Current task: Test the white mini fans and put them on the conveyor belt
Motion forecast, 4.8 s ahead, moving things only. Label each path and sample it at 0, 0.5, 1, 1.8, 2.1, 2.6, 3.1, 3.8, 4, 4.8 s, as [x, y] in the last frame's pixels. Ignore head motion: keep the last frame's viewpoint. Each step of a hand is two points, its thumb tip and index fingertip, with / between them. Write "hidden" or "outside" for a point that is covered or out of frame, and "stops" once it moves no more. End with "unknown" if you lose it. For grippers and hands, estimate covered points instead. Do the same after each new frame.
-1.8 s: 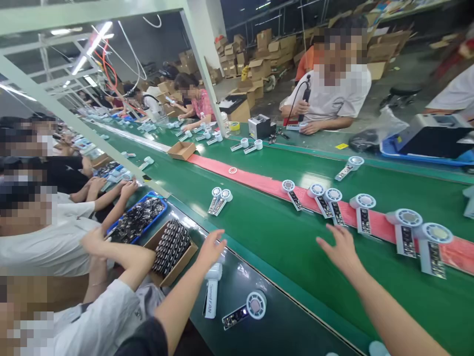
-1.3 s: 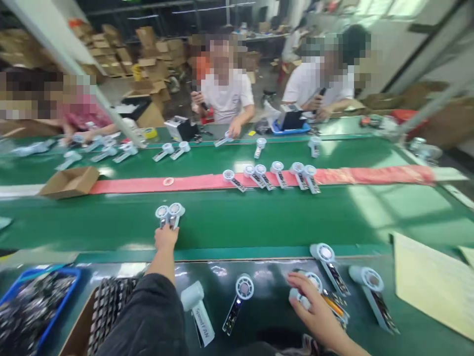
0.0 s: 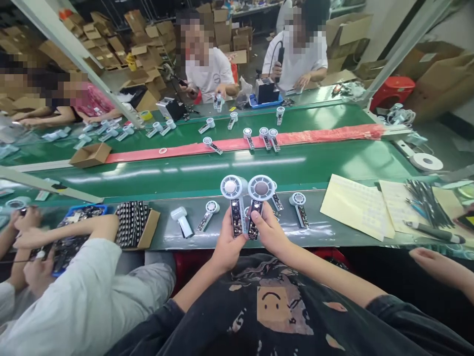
white mini fan: [234, 198] [218, 205] [199, 197] [176, 177] [180, 175] [178, 175] [179, 177] [193, 188] [198, 191] [209, 198]
white mini fan: [259, 199] [242, 200] [223, 192] [198, 178] [202, 177] [201, 178] [204, 178] [217, 186] [223, 186] [235, 189]
left hand: [247, 234]/[234, 207] [231, 223]/[223, 209] [216, 214]/[211, 204] [202, 201]/[205, 191] [204, 199]/[209, 189] [203, 199]/[208, 189] [203, 200]/[209, 190] [212, 207]/[213, 196] [214, 212]/[215, 200] [223, 217]/[221, 204]
right hand: [250, 211]/[247, 205] [239, 217]/[237, 209] [227, 213]/[225, 203] [206, 200]/[213, 189] [212, 200]/[219, 188] [212, 198]/[219, 189] [216, 200]/[221, 186] [220, 203]/[226, 192] [225, 205]/[229, 192] [231, 211]/[234, 195]

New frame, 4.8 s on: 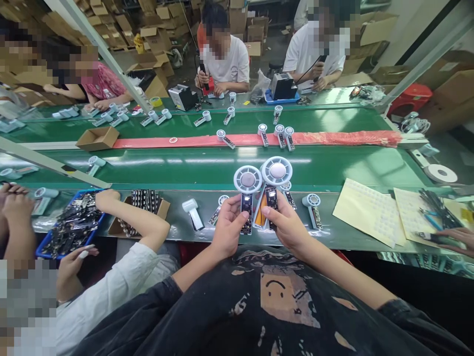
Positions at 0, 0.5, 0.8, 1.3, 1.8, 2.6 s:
white mini fan: [247, 191] [244, 187] [230, 188] [233, 180] [230, 179] [223, 180]
white mini fan: [275, 184] [271, 181] [250, 189] [257, 178] [253, 177] [249, 177]
left hand: [248, 212]/[242, 198] [250, 209]/[239, 195] [248, 206]/[235, 193] [245, 201]/[242, 182] [248, 201]/[239, 181] [245, 202]/[232, 180]
right hand: [259, 206]/[257, 190] [255, 205]/[256, 187] [245, 211]/[244, 192] [249, 196]/[252, 184] [259, 198]/[257, 187] [252, 197]/[253, 190]

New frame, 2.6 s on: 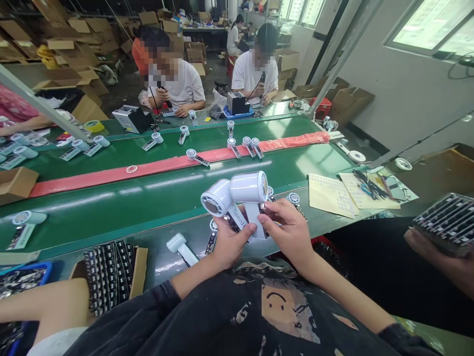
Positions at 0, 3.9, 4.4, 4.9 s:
white mini fan: [221, 205] hidden hidden [238, 202]
white mini fan: [250, 196] hidden hidden [316, 175]

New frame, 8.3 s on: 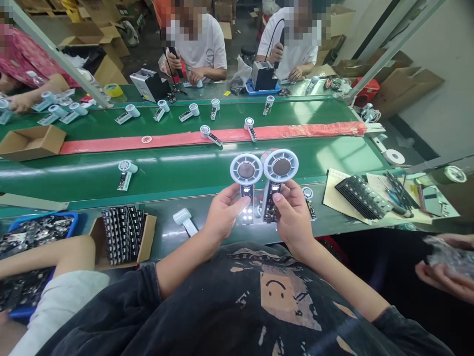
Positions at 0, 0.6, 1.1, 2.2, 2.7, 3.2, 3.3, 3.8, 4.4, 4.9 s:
white mini fan: [246, 181] [234, 168] [229, 160] [236, 163] [272, 129] [261, 130] stops
white mini fan: [278, 178] [266, 171] [263, 165] [260, 173] [281, 131] [269, 130] stops
white mini fan: [126, 173] [126, 173] [126, 173] [126, 173] [126, 173] [126, 173] [126, 173] [161, 166] [179, 171] [218, 193]
white mini fan: [218, 213] [218, 213] [218, 213] [218, 213] [218, 213] [218, 213] [218, 213] [218, 213] [239, 213] [240, 212]
left hand: [252, 198]/[249, 186] [250, 194]/[250, 182] [253, 196]/[255, 178] [250, 200]/[251, 177] [224, 199]/[225, 197] [191, 211]/[189, 212] [189, 211]/[185, 213] [172, 187]/[155, 176] [182, 176]/[182, 179] [208, 206]/[210, 204]
right hand: [271, 194]/[277, 180] [270, 193]/[279, 182] [265, 196]/[276, 177] [252, 199]/[260, 182] [274, 147]/[277, 147] [262, 143]/[270, 140] [264, 141]/[277, 136] [229, 237]/[218, 229] [250, 236]/[239, 232] [241, 228]/[240, 218]

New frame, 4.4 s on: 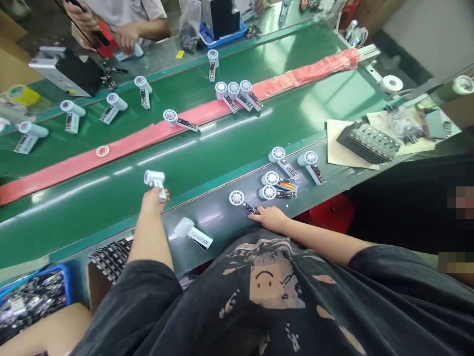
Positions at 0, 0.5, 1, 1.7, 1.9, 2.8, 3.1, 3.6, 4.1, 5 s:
white mini fan: [156, 182] [204, 201] [231, 187] [243, 203] [264, 212] [279, 255] [257, 243] [224, 211] [223, 197] [245, 194]
white mini fan: [241, 202] [243, 200] [276, 174] [294, 193] [324, 211] [335, 241] [311, 236] [270, 198] [268, 188] [290, 186]
left hand: [164, 183]/[166, 185] [206, 211]/[208, 206] [245, 213]/[231, 187] [259, 236]/[236, 200] [284, 245]/[255, 206] [312, 297]/[270, 254] [281, 278]/[249, 238] [242, 245]/[222, 206] [236, 225]/[222, 191] [256, 224]/[239, 191]
right hand: [259, 220]/[247, 218] [249, 214]/[244, 205] [273, 201]/[267, 174] [289, 230]/[284, 189] [318, 248]/[306, 203] [346, 283]/[319, 228] [318, 276]/[296, 226] [271, 236]/[263, 195] [261, 222]/[263, 187] [285, 219]/[280, 186]

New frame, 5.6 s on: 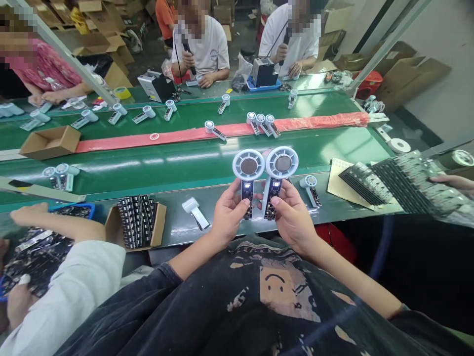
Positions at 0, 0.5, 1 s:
white mini fan: [247, 177] [248, 184] [246, 204]
white mini fan: [279, 175] [283, 181] [275, 199]
left hand: [251, 199]/[245, 176] [257, 210]/[245, 183] [255, 220]/[250, 214]
right hand: [269, 197]/[274, 179] [275, 206]/[277, 184] [273, 219]/[269, 206]

